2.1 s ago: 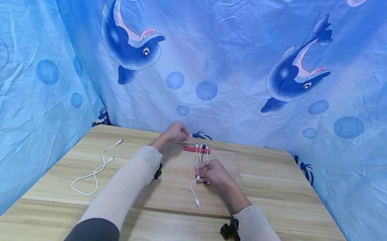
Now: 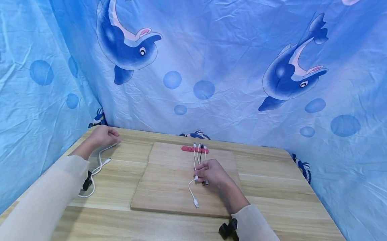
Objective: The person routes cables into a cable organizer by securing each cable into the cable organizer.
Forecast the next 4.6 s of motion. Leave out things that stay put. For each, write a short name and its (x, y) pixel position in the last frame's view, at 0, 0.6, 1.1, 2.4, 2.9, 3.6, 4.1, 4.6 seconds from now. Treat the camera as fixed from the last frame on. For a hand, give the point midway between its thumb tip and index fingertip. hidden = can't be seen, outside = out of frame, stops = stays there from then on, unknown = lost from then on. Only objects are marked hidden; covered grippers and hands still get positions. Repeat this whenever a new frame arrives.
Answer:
long white USB cable: (97, 169) (100, 167) (101, 165) (116, 173) (130, 169) (132, 167) (138, 170) (151, 173)
left hand: (113, 139) (110, 145) (112, 142) (129, 136) (136, 130) (148, 129) (158, 132) (168, 132)
right hand: (192, 173) (192, 173) (192, 172) (192, 173) (192, 173) (194, 170) (187, 165) (175, 164)

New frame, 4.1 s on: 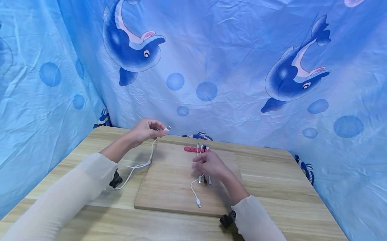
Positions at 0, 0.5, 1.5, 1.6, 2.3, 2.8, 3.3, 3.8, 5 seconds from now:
long white USB cable: (143, 165) (156, 169) (163, 176) (163, 177) (169, 174) (173, 172) (176, 171) (176, 168) (177, 166)
left hand: (161, 132) (171, 133) (179, 136) (179, 136) (183, 134) (187, 136) (190, 141) (191, 142) (192, 144)
right hand: (190, 166) (177, 164) (171, 162) (171, 162) (183, 162) (188, 164) (191, 166) stops

